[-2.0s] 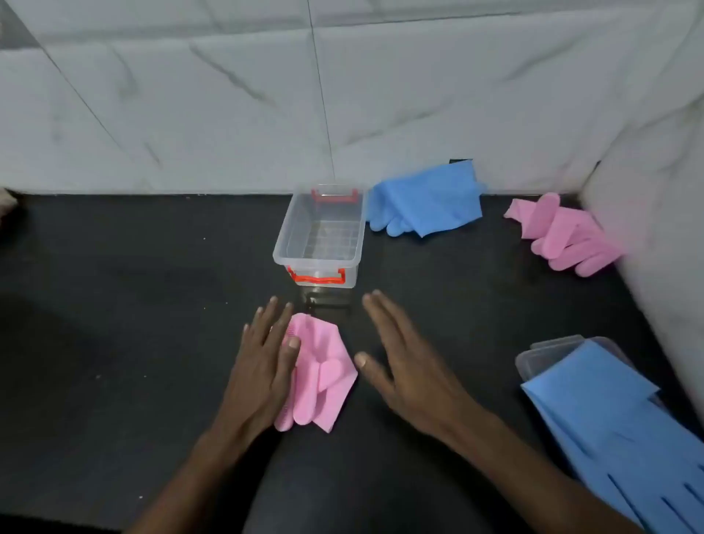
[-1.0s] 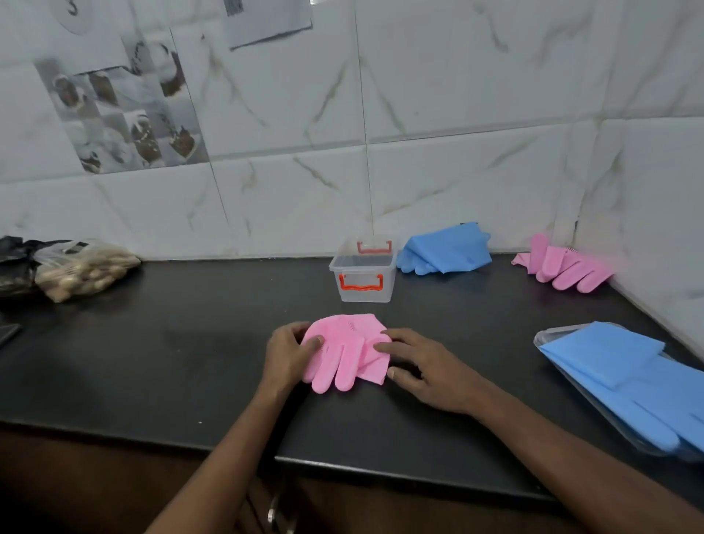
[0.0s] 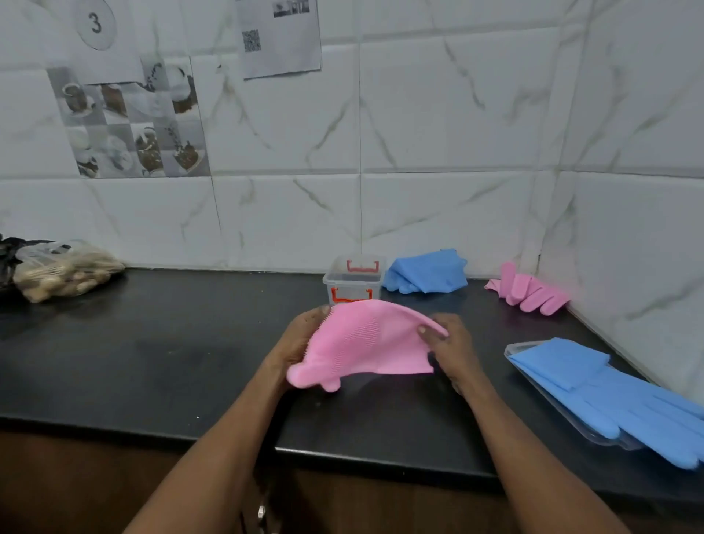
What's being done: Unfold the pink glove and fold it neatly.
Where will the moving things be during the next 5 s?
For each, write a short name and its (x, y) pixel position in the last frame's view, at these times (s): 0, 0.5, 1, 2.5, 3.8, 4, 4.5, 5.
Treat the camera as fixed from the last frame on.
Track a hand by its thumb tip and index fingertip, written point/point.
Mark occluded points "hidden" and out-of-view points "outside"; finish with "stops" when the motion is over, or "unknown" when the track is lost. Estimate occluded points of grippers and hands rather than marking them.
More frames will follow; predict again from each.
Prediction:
pink silicone glove: (366, 339) (390, 358) (388, 366) (381, 376) stops
pink silicone glove: (528, 291) (528, 291) (528, 291) (528, 291) (528, 291) (528, 291) (499, 263) (466, 259)
left hand: (334, 309)/(346, 317) (330, 359)/(343, 352) (315, 379)/(326, 364) (362, 364)/(364, 343) (348, 354)/(354, 372) (349, 353)/(355, 371) (349, 355)/(351, 372) (427, 303)/(393, 260)
right hand: (421, 326)/(418, 327) (475, 361)/(460, 362) (471, 387)/(465, 384) (406, 365)/(411, 340) (530, 310)/(516, 294) (528, 314)/(509, 298) (521, 230)/(519, 224) (483, 194)/(477, 179)

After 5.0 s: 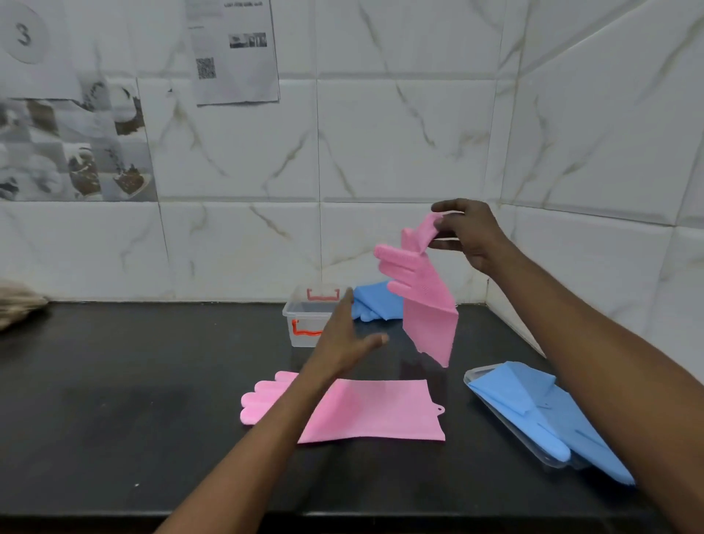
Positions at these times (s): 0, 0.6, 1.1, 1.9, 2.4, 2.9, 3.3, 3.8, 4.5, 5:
pink silicone glove: (424, 288) (390, 314) (368, 343) (403, 331) (346, 327) (356, 322) (346, 402) (344, 402) (348, 402) (353, 404)
left hand: (390, 336)/(355, 293) (381, 302)/(389, 303) (384, 293)/(378, 314) (330, 309)/(369, 338) (323, 303)/(356, 301) (315, 312)/(332, 313) (285, 347)/(291, 366) (269, 381)/(261, 386) (264, 365)/(259, 375) (275, 376)/(262, 377)
right hand: (438, 229)/(431, 214) (439, 253)/(430, 245) (411, 289)/(397, 331) (416, 309)/(402, 293) (354, 362)/(345, 304) (414, 340)/(407, 341) (401, 378)/(405, 377) (413, 379)/(421, 393) (425, 391)/(435, 394) (433, 396)/(434, 400)

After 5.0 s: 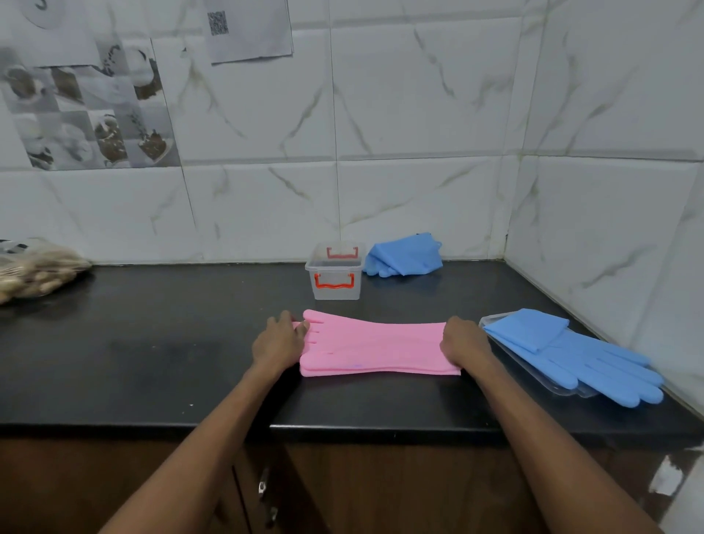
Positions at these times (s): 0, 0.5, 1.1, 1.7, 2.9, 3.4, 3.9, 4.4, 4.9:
pink silicone glove: (376, 370) (376, 370) (354, 339) (320, 355) (342, 352) (338, 352) (309, 355) (328, 344) (312, 342)
pink silicone glove: (374, 345) (356, 339) (358, 340) (347, 341) (354, 345) (353, 341) (346, 340) (354, 343) (332, 343)
left hand: (302, 322)/(290, 324) (398, 374)/(405, 348) (405, 381)/(411, 354) (385, 302)/(356, 311) (352, 316)/(350, 298) (351, 335)/(348, 319) (332, 327)/(349, 331) (384, 290)/(370, 312) (324, 304)/(326, 315)
right hand: (449, 338)/(450, 342) (430, 352)/(454, 348) (428, 345)/(440, 342) (357, 351)/(356, 329) (389, 360)/(371, 343) (370, 344)/(395, 346) (337, 343)/(390, 335) (373, 339)/(372, 333) (337, 368)/(335, 328)

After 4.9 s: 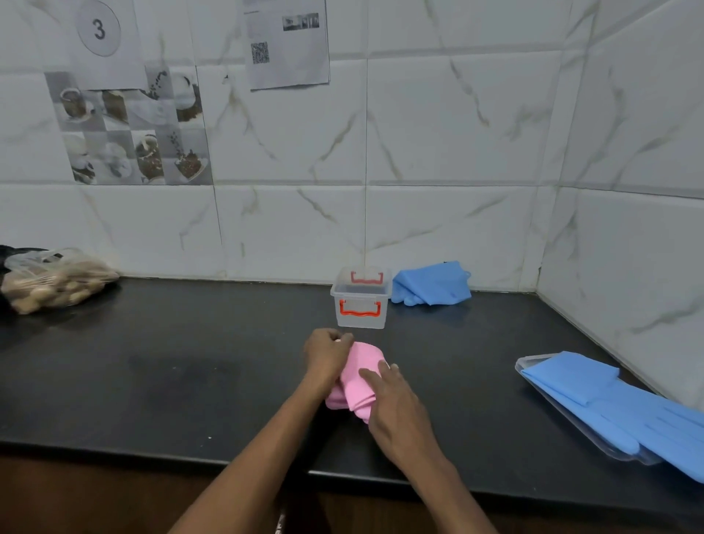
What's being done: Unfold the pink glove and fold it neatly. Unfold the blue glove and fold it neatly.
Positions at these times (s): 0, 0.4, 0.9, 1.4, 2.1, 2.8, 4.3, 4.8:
pink silicone glove: (355, 392) (370, 395) (328, 367) (330, 372) (322, 350) (319, 342) (323, 348) (323, 348)
pink silicone glove: (359, 378) (369, 384) (330, 358) (329, 356) (322, 345) (319, 336) (324, 341) (324, 341)
blue silicone glove: (611, 404) (611, 404) (611, 404) (611, 404) (611, 404) (655, 421) (489, 305) (479, 293)
left hand: (351, 335)/(353, 346) (333, 355)/(334, 346) (271, 325)/(282, 324) (320, 347)/(324, 339) (353, 359)/(345, 331) (349, 351)/(343, 324) (444, 362)/(439, 337) (406, 354)/(401, 339)
right hand: (364, 407)/(362, 361) (361, 352)/(383, 368) (329, 346)/(346, 353) (335, 340)/(351, 340) (426, 380)/(421, 377) (559, 375)/(556, 371) (496, 213)/(495, 211) (488, 201)/(475, 201)

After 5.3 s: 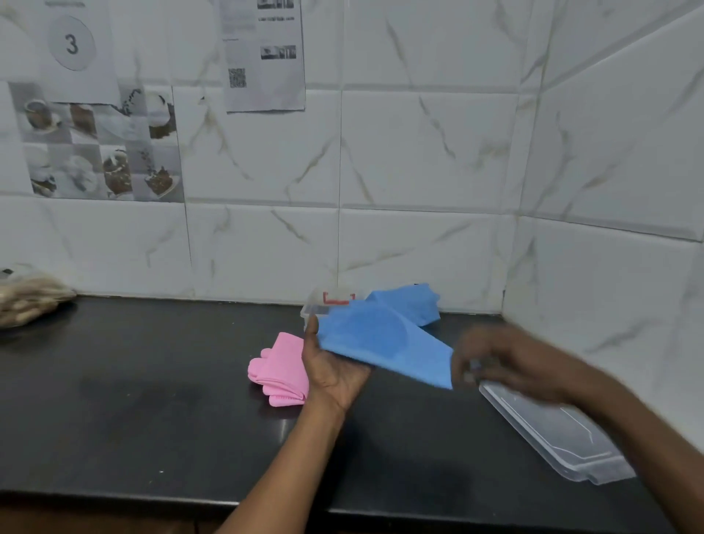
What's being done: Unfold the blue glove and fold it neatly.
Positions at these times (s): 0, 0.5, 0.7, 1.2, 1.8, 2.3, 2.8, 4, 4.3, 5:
blue silicone glove: (387, 341) (399, 409) (401, 414) (406, 414) (405, 415) (404, 414) (410, 419) (416, 422) stops
blue silicone glove: (409, 303) (409, 303) (409, 303) (409, 303) (409, 303) (409, 303) (409, 303) (392, 304) (427, 325) (428, 316)
clear plastic lid: (556, 432) (556, 432) (556, 432) (566, 418) (573, 419) stops
left hand: (322, 311)/(358, 303) (343, 391)/(348, 377) (336, 395)/(340, 391) (339, 405)/(337, 389) (326, 388)/(312, 367) (366, 435)/(371, 413) (384, 441)/(377, 432) (387, 415)/(384, 395) (386, 399)/(380, 377) (388, 331)/(397, 306)
right hand: (464, 378)/(462, 387) (495, 431)/(483, 426) (501, 443)/(485, 437) (526, 426)/(531, 406) (484, 404)/(484, 383) (475, 447)/(469, 438) (489, 447)/(498, 449) (411, 318)/(412, 317) (431, 291)/(426, 280) (427, 275)/(427, 255)

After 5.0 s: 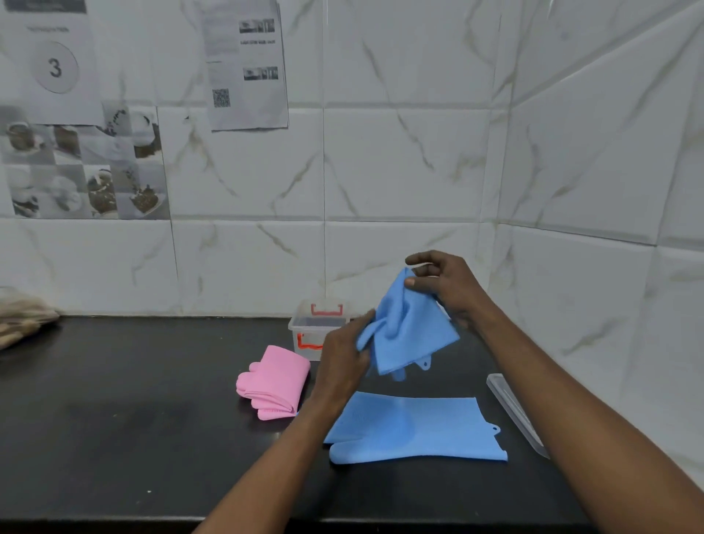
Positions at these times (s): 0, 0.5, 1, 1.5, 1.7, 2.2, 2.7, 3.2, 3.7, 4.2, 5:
blue silicone glove: (407, 325) (413, 345) (397, 358) (394, 350) (390, 357) (398, 411) (388, 361) (400, 351) (389, 372) (397, 423) (398, 421)
left hand: (372, 340)/(379, 315) (355, 320)/(361, 324) (331, 353)/(350, 345) (324, 344)/(333, 338) (311, 351)/(321, 341) (317, 400)/(332, 395) (304, 348)/(313, 359) (316, 329)/(329, 337) (336, 337)/(341, 332) (321, 384)/(312, 382) (310, 403)/(312, 396)
right hand: (407, 284)/(406, 265) (441, 318)/(436, 324) (483, 349)/(473, 343) (476, 331)/(479, 329) (481, 346)/(472, 338) (493, 394)/(477, 391) (471, 337)/(464, 329) (477, 340)/(468, 334) (486, 372)/(477, 363) (460, 416)/(474, 401) (471, 402)/(472, 382)

